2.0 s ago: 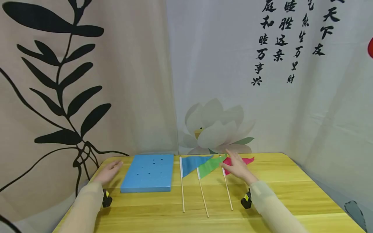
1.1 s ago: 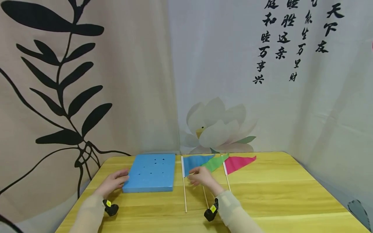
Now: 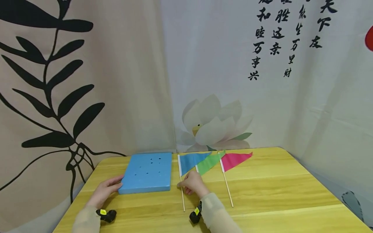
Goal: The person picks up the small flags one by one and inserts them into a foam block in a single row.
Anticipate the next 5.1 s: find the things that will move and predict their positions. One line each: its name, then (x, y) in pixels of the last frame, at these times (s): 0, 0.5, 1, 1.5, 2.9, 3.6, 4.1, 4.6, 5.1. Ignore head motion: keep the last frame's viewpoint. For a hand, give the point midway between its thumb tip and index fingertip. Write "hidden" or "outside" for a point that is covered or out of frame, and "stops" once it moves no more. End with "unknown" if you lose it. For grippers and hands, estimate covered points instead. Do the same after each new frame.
blue pennant flag on a stick: (186, 163) (183, 163) (185, 163) (184, 163) (185, 157) (181, 137) (174, 127) (171, 117) (167, 123)
right hand: (177, 187) (179, 186) (183, 183) (180, 177) (179, 167) (178, 155) (163, 149) (153, 140) (146, 141)

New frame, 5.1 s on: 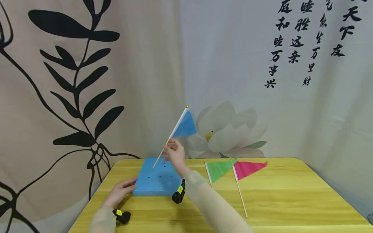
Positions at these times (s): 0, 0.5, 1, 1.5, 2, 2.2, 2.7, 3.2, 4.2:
blue pennant flag on a stick: (182, 127) (173, 135) (172, 137) (164, 140) stops
green pennant flag on a stick: (216, 170) (216, 170) (216, 170) (216, 170) (216, 170) (216, 170) (216, 170) (224, 170) (222, 168)
right hand: (162, 144) (154, 151) (153, 154) (148, 159) (167, 161) (184, 163) (211, 186) (212, 196) (214, 190)

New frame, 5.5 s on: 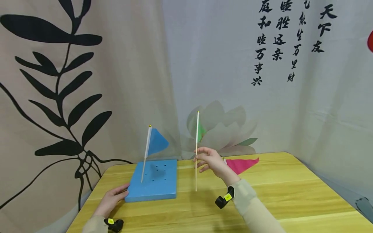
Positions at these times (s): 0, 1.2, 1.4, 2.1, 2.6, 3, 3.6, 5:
green pennant flag on a stick: (200, 133) (178, 132) (176, 131) (169, 132) (168, 133) (166, 136) (171, 139) (171, 137)
right hand: (191, 155) (158, 153) (157, 153) (153, 155) (152, 156) (151, 160) (153, 163) (219, 169)

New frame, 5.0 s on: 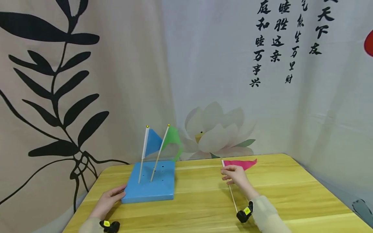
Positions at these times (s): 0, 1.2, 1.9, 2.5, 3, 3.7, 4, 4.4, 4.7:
pink pennant flag on a stick: (232, 164) (233, 167) (233, 167) (230, 166) (230, 165) (229, 165) (229, 163) (224, 149) (229, 139)
right hand: (217, 170) (227, 188) (227, 190) (230, 189) (228, 182) (225, 181) (223, 177) (222, 168) (224, 160)

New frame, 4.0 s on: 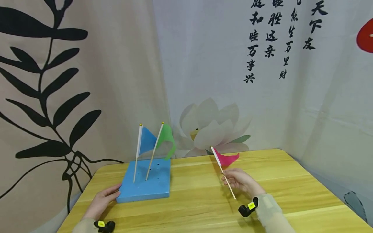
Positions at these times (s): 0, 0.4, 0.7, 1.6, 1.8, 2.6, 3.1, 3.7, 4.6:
pink pennant flag on a stick: (223, 160) (218, 147) (222, 136) (205, 128) (197, 128) (174, 128) (181, 129) (178, 135) (173, 142)
right hand: (218, 174) (217, 165) (218, 157) (183, 156) (172, 155) (150, 151) (162, 149) (160, 154) (158, 159)

